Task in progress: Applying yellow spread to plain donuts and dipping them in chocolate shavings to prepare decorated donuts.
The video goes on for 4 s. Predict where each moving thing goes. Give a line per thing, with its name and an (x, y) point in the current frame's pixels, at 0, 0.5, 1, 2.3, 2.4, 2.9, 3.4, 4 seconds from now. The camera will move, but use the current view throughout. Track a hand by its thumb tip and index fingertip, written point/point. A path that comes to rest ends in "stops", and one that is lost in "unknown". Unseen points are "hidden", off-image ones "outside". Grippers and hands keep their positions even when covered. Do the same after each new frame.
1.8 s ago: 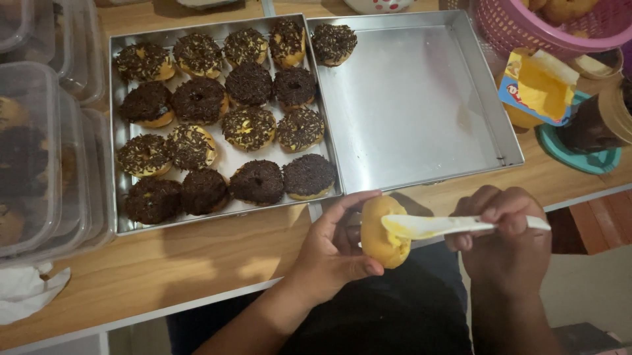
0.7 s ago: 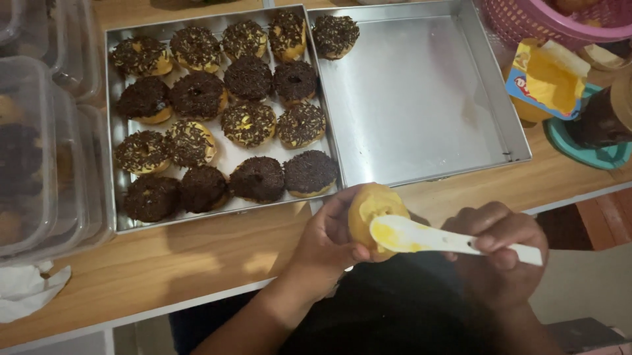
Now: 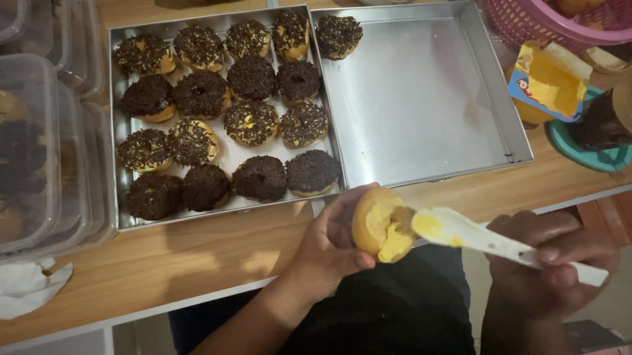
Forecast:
plain donut with yellow spread: (382, 226) (382, 231) (380, 229) (399, 233) (399, 232) (401, 234) (389, 219) (386, 217)
white plastic spoon: (499, 245) (475, 261) (469, 274) (511, 230) (503, 252) (488, 234) (520, 251) (472, 282)
left hand: (369, 262)/(372, 192) (355, 256)/(380, 193) (365, 270)/(370, 200) (399, 275)/(390, 198) (400, 275)/(391, 199) (400, 269)/(397, 203) (380, 252)/(375, 182) (388, 256)/(371, 189)
right hand: (554, 266)/(538, 256) (531, 279)/(514, 267) (524, 295)/(505, 286) (556, 247)/(547, 240) (550, 263)/(544, 257) (534, 250)/(524, 241) (557, 282)/(542, 253) (488, 300)/(472, 280)

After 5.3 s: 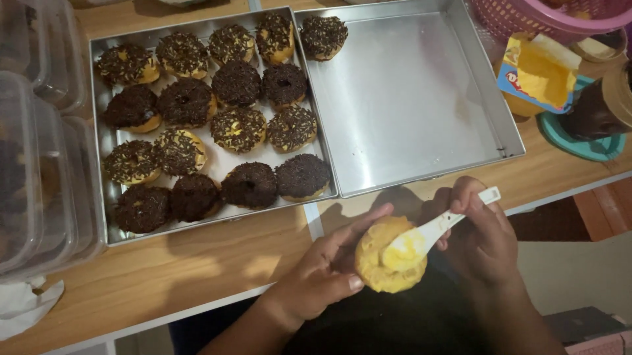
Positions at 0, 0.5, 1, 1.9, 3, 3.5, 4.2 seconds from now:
plain donut with yellow spread: (390, 255) (375, 254) (382, 241) (383, 240) (395, 253) (387, 241) (390, 237)
white plastic spoon: (438, 226) (501, 219) (451, 224) (508, 241) (500, 219) (482, 252) (487, 245)
left hand: (365, 279)/(389, 210) (346, 277)/(380, 209) (366, 268)/(381, 202) (364, 271)/(373, 205) (384, 296)/(383, 219) (381, 287)/(373, 208) (394, 283)/(379, 206)
right hand: (469, 199)/(455, 216) (566, 206)/(518, 214) (496, 180)/(463, 208) (593, 234)/(537, 238) (578, 209)/(532, 214) (551, 229)/(513, 240) (563, 231)/(525, 237)

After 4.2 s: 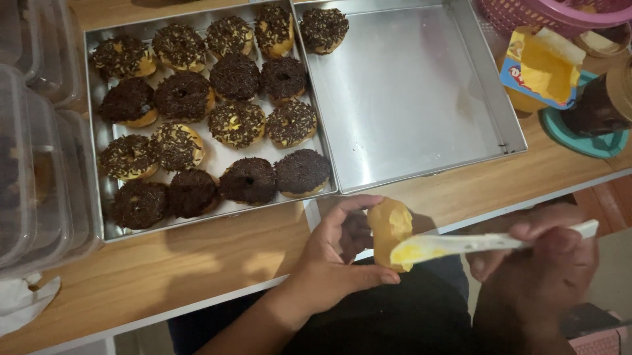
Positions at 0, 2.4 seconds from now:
white plastic spoon: (489, 243) (490, 271)
left hand: (395, 281)/(380, 203) (361, 256)/(370, 196)
right hand: (566, 229)/(527, 234) (616, 300)/(551, 295)

